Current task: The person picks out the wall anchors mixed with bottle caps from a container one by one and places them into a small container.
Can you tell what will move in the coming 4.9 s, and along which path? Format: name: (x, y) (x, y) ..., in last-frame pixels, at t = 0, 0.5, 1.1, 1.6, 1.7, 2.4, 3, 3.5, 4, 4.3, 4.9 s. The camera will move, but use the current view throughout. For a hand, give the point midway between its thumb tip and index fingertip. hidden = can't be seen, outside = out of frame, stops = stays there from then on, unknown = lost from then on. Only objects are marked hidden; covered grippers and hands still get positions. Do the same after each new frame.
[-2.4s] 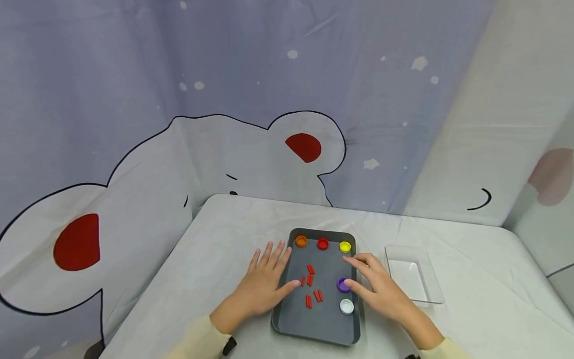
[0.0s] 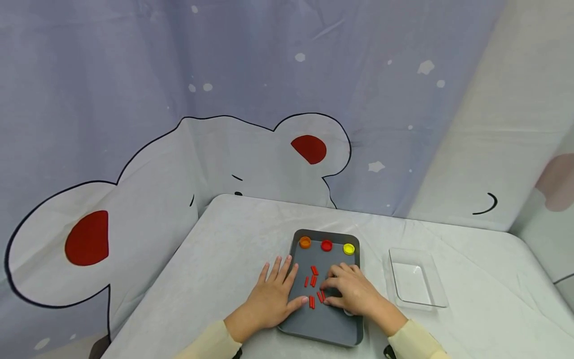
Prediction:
red wall anchor: (324, 296) (324, 296) (329, 288) (352, 276) (358, 274) (399, 268) (414, 268) (403, 288) stops
right hand: (318, 294) (320, 293) (326, 287) (349, 276) (354, 274) (395, 268) (409, 268) (397, 266) (355, 273) (338, 278) (317, 293)

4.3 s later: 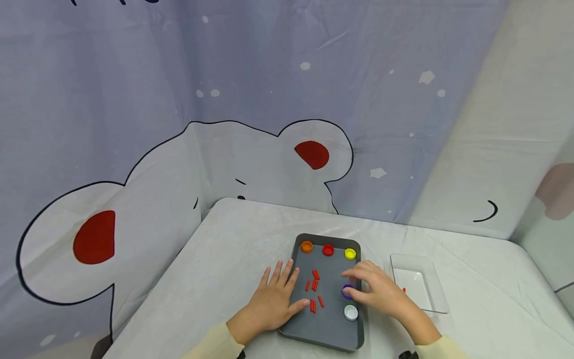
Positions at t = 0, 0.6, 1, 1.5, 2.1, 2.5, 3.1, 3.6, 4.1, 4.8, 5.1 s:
red wall anchor: (321, 301) (321, 301) (321, 301) (321, 301) (321, 301) (322, 302) (325, 299) (341, 285) (363, 274) (397, 271) (406, 271)
right hand: (339, 282) (318, 296) (316, 300) (315, 301) (315, 301) (316, 301) (319, 297) (336, 285) (357, 273) (390, 270) (400, 270)

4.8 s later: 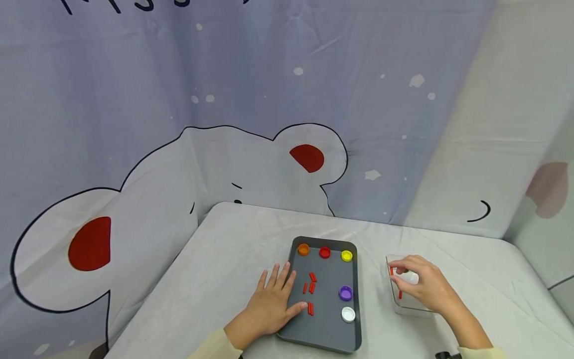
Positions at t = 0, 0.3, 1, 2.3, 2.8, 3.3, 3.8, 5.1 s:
red wall anchor: (392, 271) (401, 271) (414, 275) (414, 297) stops
right hand: (385, 271) (395, 271) (408, 275) (346, 281) (326, 292) (312, 301) (307, 305) (307, 307)

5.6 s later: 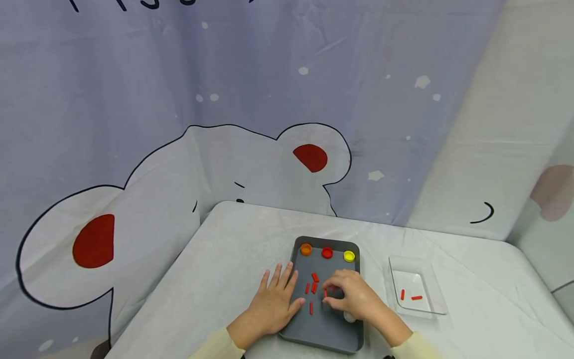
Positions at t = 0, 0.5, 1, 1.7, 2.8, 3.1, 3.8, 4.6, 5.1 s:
red wall anchor: (326, 294) (344, 284) (369, 277) (401, 269) (408, 285) stops
right hand: (319, 293) (337, 284) (362, 276) (395, 268) (403, 263) (380, 268) (334, 281) (310, 301) (306, 306)

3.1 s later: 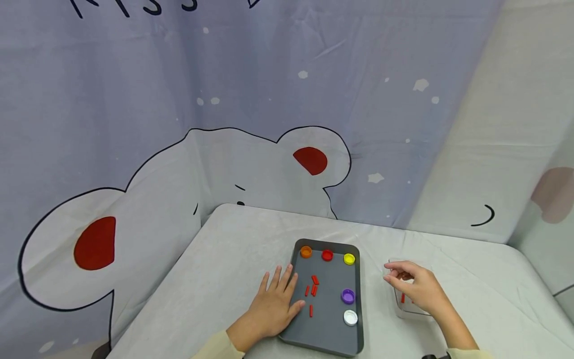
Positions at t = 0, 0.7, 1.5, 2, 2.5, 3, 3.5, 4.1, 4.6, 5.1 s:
red wall anchor: (311, 311) (311, 311) (311, 311) (311, 311) (311, 311) (312, 310) (313, 309) (325, 291) (347, 280) (376, 273)
right hand: (380, 270) (334, 284) (310, 303) (306, 308) (306, 311) (307, 311) (309, 310) (321, 291) (344, 281) (372, 274)

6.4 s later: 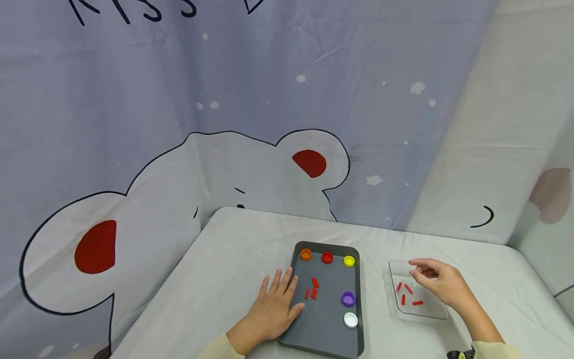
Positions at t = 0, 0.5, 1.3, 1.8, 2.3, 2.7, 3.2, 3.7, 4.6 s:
red wall anchor: (316, 282) (316, 282) (316, 282) (316, 282) (316, 282) (316, 282) (316, 282) (316, 281) (319, 271)
right hand: (404, 266) (383, 265) (342, 269) (326, 273) (316, 277) (312, 280) (311, 281) (312, 281) (314, 270)

